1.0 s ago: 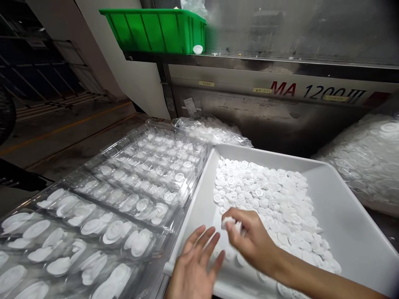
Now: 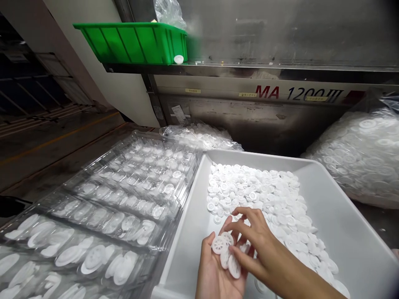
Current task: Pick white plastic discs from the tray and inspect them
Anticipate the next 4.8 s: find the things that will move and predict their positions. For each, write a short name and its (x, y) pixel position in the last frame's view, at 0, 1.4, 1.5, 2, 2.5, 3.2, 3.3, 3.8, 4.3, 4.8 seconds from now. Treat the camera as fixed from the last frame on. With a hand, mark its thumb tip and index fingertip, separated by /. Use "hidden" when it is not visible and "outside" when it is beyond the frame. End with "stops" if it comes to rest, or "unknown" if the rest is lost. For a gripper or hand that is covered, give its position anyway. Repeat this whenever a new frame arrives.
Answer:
handful of white plastic discs: (228, 252) (233, 247) (234, 247) (232, 247) (231, 244) (225, 245) (224, 244) (221, 241) stops
left hand: (219, 229)/(228, 221) (226, 226)/(233, 221) (229, 229)/(233, 223) (227, 235)/(227, 226) (224, 234)/(229, 225) (220, 236)/(220, 218) (218, 236)/(218, 218) (213, 232)/(217, 213) stops
right hand: (235, 250)/(227, 241) (238, 240)/(232, 228) (238, 240)/(232, 230) (242, 232)/(236, 219) (243, 229)/(237, 219) (239, 258)/(230, 251) (242, 257)/(235, 255) (244, 257)/(237, 258) (243, 253)/(238, 258) (237, 256)/(235, 259)

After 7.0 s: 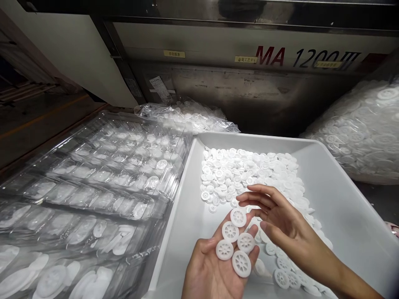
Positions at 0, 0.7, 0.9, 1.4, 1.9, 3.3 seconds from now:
handful of white plastic discs: (236, 241) (234, 240) (233, 240) (236, 241) (239, 241) (236, 249)
left hand: (216, 232)/(235, 211) (211, 235)/(232, 213) (212, 234)/(231, 214) (213, 232)/(233, 213) (220, 232)/(234, 211) (226, 235)/(235, 215)
right hand: (259, 217)/(252, 191) (266, 224)/(254, 195) (277, 232)/(264, 204) (295, 234)/(272, 210) (252, 254)/(243, 224) (240, 267)/(233, 246)

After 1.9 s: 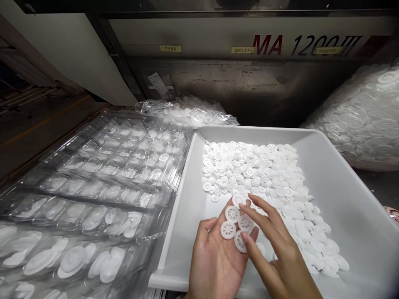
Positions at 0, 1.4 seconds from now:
right hand: (249, 233)/(241, 207) (239, 246)/(232, 228)

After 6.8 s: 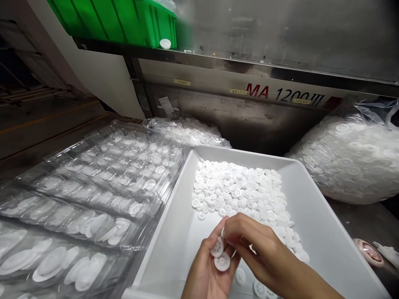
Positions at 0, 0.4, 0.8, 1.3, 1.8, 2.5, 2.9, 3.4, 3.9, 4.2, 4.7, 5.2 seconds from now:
handful of white plastic discs: (220, 252) (224, 248) (226, 244) (229, 247) (227, 244) (227, 244) (227, 245) (226, 245) (225, 244) (225, 240) stops
left hand: (218, 230)/(224, 220) (224, 232)/(226, 221) (226, 234)/(227, 220) (223, 233)/(231, 220) (220, 232)/(225, 220) (216, 232)/(224, 221) (215, 233)/(222, 224) (217, 243)/(222, 224) (214, 237)/(220, 226) (213, 237)/(225, 213) (212, 235)/(220, 224) (207, 232)/(223, 219)
right hand: (235, 242)/(224, 249) (235, 230)/(233, 231) (242, 233)/(234, 222) (238, 256)/(229, 220) (246, 250)/(237, 240) (250, 249)/(242, 230) (251, 248)/(243, 232) (247, 250)/(242, 234) (245, 249)/(240, 232) (247, 250)/(239, 227) (245, 247)/(240, 230) (241, 260)/(240, 284)

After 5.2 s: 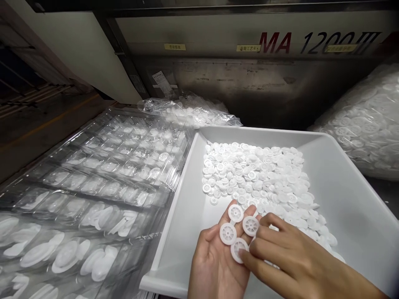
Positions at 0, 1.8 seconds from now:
handful of white plastic discs: (239, 231) (233, 224)
left hand: (219, 222)/(237, 205) (213, 218)/(224, 200)
right hand: (262, 258)/(261, 279) (329, 229)/(314, 256)

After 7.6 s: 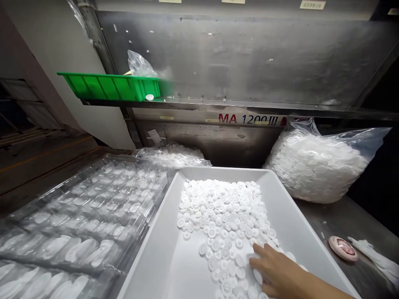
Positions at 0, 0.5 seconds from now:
right hand: (258, 284)/(259, 273) (244, 240)/(240, 247)

